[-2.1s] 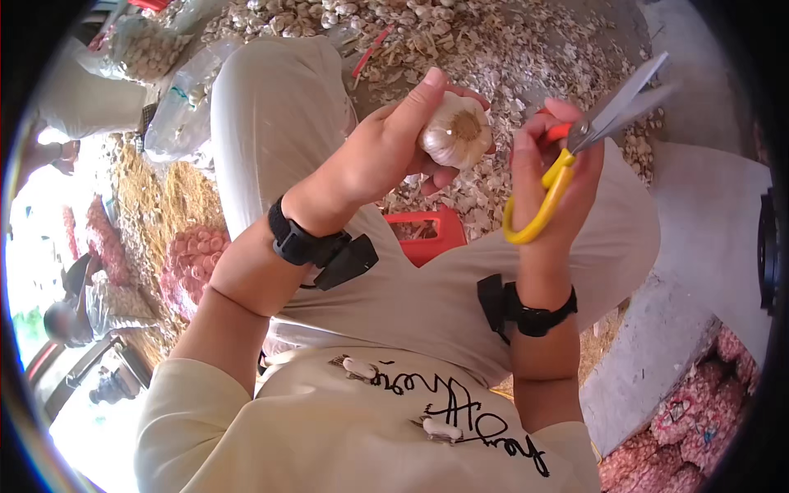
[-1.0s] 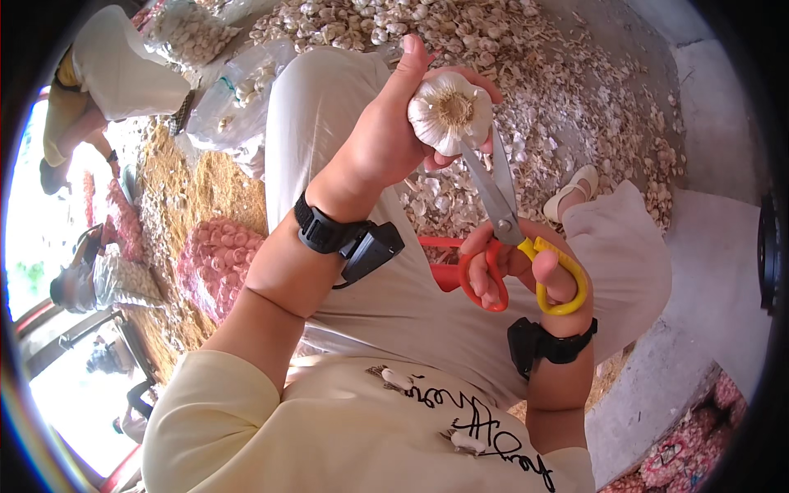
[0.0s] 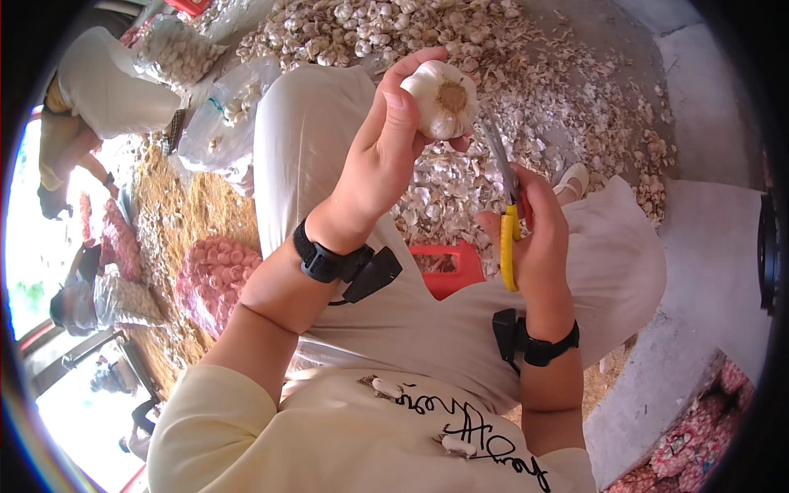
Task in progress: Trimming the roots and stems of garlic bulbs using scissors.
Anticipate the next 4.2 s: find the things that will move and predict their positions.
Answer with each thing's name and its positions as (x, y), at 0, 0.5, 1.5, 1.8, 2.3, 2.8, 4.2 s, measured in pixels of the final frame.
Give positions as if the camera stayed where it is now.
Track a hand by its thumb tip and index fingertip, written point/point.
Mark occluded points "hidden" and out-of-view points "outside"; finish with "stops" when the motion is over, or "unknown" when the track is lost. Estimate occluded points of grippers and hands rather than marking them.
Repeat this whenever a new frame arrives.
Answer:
scissors with yellow and red handles: (510, 205) (506, 198) (513, 195) (514, 185) (545, 186) (564, 175) (558, 175)
white garlic bulb: (440, 100) (441, 110) (441, 115) (447, 117) (465, 134) (517, 176) (520, 162)
left hand: (383, 82)/(442, 58) (433, 127)/(432, 58) (405, 103)/(439, 63) (423, 95)/(451, 74) (456, 117)/(474, 99) (529, 192)/(539, 152) (498, 157)/(497, 128)
right hand: (475, 215)/(512, 168) (477, 205)/(509, 163) (481, 209)/(514, 155) (490, 197)/(517, 148) (521, 201)/(525, 169) (535, 183)/(532, 161) (517, 175)/(550, 149)

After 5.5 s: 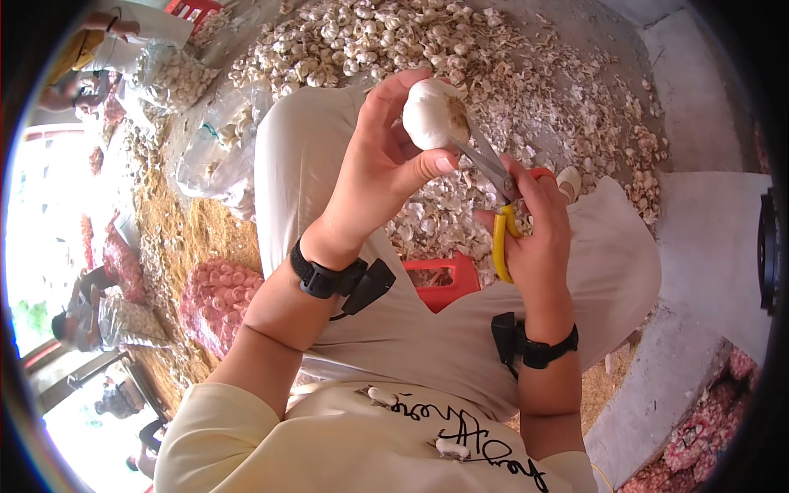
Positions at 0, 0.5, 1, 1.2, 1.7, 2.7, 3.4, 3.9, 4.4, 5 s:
scissors with yellow and red handles: (508, 202) (507, 202) (505, 204) (494, 197) (512, 188) (605, 153) (624, 137) (597, 133) (580, 136) (596, 123)
pinkish garlic bulb with loose skin: hidden hidden hidden hidden hidden hidden (455, 54) (459, 50) (450, 94) (334, 67)
left hand: (461, 165)/(422, 73) (460, 161)/(421, 76) (460, 154)/(427, 80) (439, 149)/(407, 79) (229, 135)/(219, 131) (362, 1)/outside (445, 78)/(459, 67) (468, 33)/(466, 44) (454, 86)/(468, 89) (359, 34)/(392, 52)
right hand: (484, 214)/(510, 159) (483, 213)/(506, 164) (474, 219)/(501, 170) (470, 215)/(491, 172) (489, 200)/(508, 165) (590, 157)/(571, 129) (645, 141)/(607, 137) (596, 130)/(575, 120) (556, 130)/(553, 116) (564, 120)/(563, 92)

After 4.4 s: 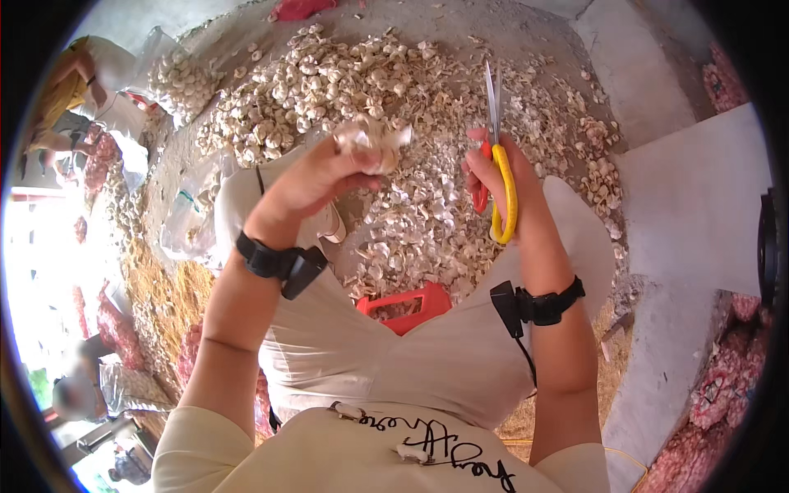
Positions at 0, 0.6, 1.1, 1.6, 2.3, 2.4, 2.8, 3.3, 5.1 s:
scissors with yellow and red handles: (496, 150) (494, 136) (437, 167) (469, 153) (481, 149) (474, 152) (481, 160) (446, 202) (456, 176)
pinkish garlic bulb with loose skin: (369, 145) (266, 147) (402, 201) (401, 185) (402, 174) (390, 175) (396, 172) (335, 123) (398, 170)
left hand: (366, 140)/(384, 137) (273, 123)/(307, 126) (416, 189)/(412, 178) (394, 182)/(417, 177) (398, 199)/(401, 145) (387, 191)/(398, 153) (386, 166)/(408, 164) (327, 143)/(344, 113) (415, 216)/(387, 139)
right hand: (468, 152)/(470, 138) (458, 145)/(463, 117) (411, 187)/(420, 157) (430, 168)/(441, 137) (445, 164)/(452, 131) (437, 175)/(446, 134) (432, 181)/(447, 138) (420, 212)/(434, 167) (410, 195)/(438, 146)

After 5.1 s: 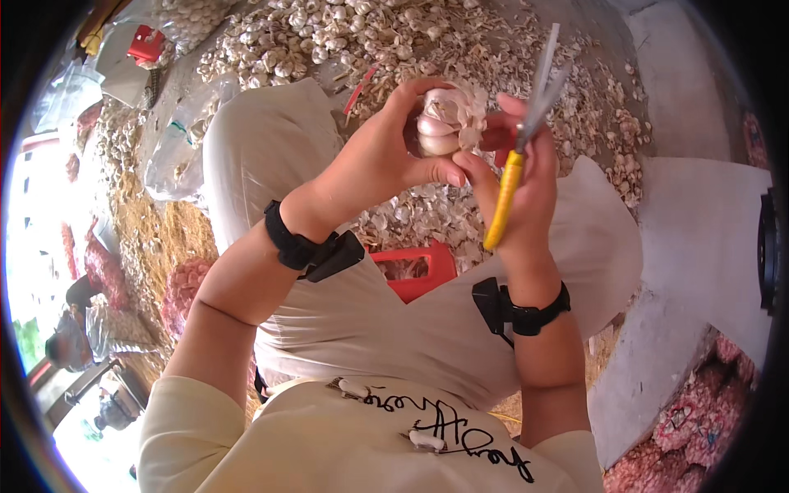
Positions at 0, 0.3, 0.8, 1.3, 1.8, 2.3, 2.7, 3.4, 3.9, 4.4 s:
scissors with yellow and red handles: (519, 145) (539, 146) (513, 143) (520, 144) (464, 144) (557, 138) (542, 131) (528, 136) (524, 125) (517, 140)
pinkish garlic bulb with loose skin: (448, 121) (450, 126) (451, 140) (445, 124) (438, 134) (442, 120) (443, 118) (448, 131) (450, 119) (464, 125)
left hand: (463, 182)/(439, 81) (468, 183)/(448, 99) (468, 189)/(457, 102) (460, 166)/(452, 89) (468, 157)/(481, 125) (457, 161)/(443, 93) (458, 159)/(456, 93) (456, 158)/(461, 97) (454, 147)/(457, 86) (459, 165)/(454, 87)
right hand: (459, 155)/(503, 104) (493, 147)/(515, 107) (480, 153)/(497, 108) (467, 151)/(504, 114) (454, 146)/(464, 109) (515, 132)/(539, 104) (484, 136)/(524, 99) (486, 143)/(501, 107) (493, 130)/(507, 106) (476, 154)/(488, 106)

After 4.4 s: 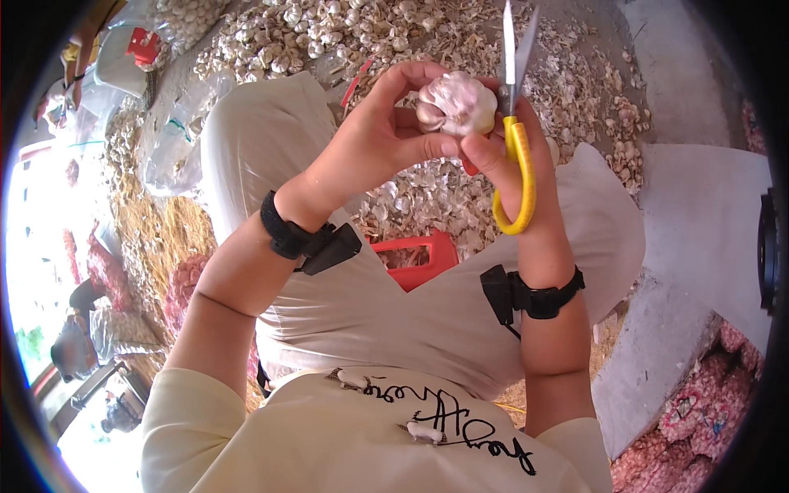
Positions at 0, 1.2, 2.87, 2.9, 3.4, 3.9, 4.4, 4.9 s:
scissors with yellow and red handles: (509, 118) (504, 122) (517, 123) (520, 124) (499, 130) (480, 135) (501, 137) (479, 146)
pinkish garlic bulb with loose skin: (456, 106) (452, 121) (460, 111) (461, 111) (456, 123) (449, 131) (448, 140) (438, 146)
left hand: (453, 145)/(444, 70) (399, 74)/(399, 54) (451, 141)/(447, 92) (452, 142)/(448, 90) (432, 140)/(436, 88) (419, 131)/(433, 90) (410, 111)/(432, 102) (412, 142)/(424, 116)
right hand: (469, 132)/(479, 87) (459, 149)/(472, 95) (462, 144)/(486, 88) (465, 145)/(485, 90) (458, 156)/(474, 101) (446, 159)/(466, 106) (462, 172)/(466, 109) (451, 178)/(453, 118)

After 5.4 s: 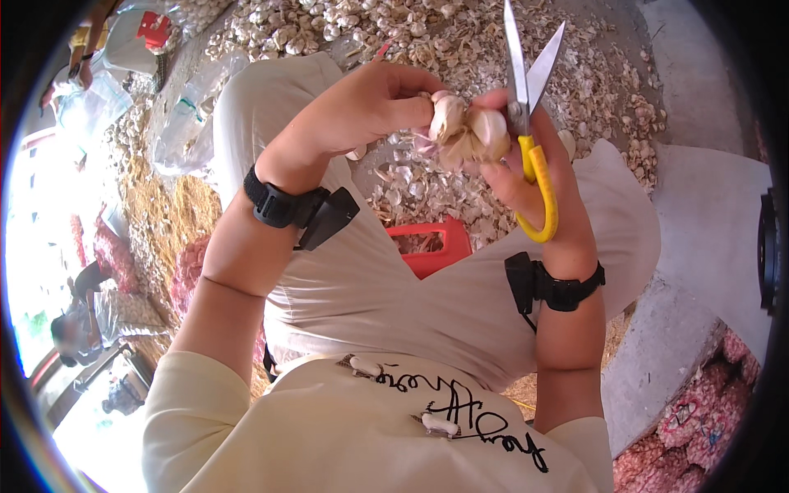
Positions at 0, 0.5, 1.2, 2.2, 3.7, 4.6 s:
scissors with yellow and red handles: (523, 132) (513, 114) (550, 105) (538, 107) (516, 133) (491, 119)
pinkish garlic bulb with loose skin: (464, 131) (478, 130) (510, 121) (486, 101) (416, 34) (408, 34)
left hand: (439, 108)/(451, 104) (453, 119)/(457, 114) (444, 93)/(439, 69) (476, 136)/(482, 61) (365, 8)/outside (377, 12)/outside
right hand: (484, 165)/(487, 102) (461, 138)/(484, 92) (541, 98)/(519, 83) (495, 109)/(508, 83) (471, 146)/(517, 84) (467, 129)/(493, 84)

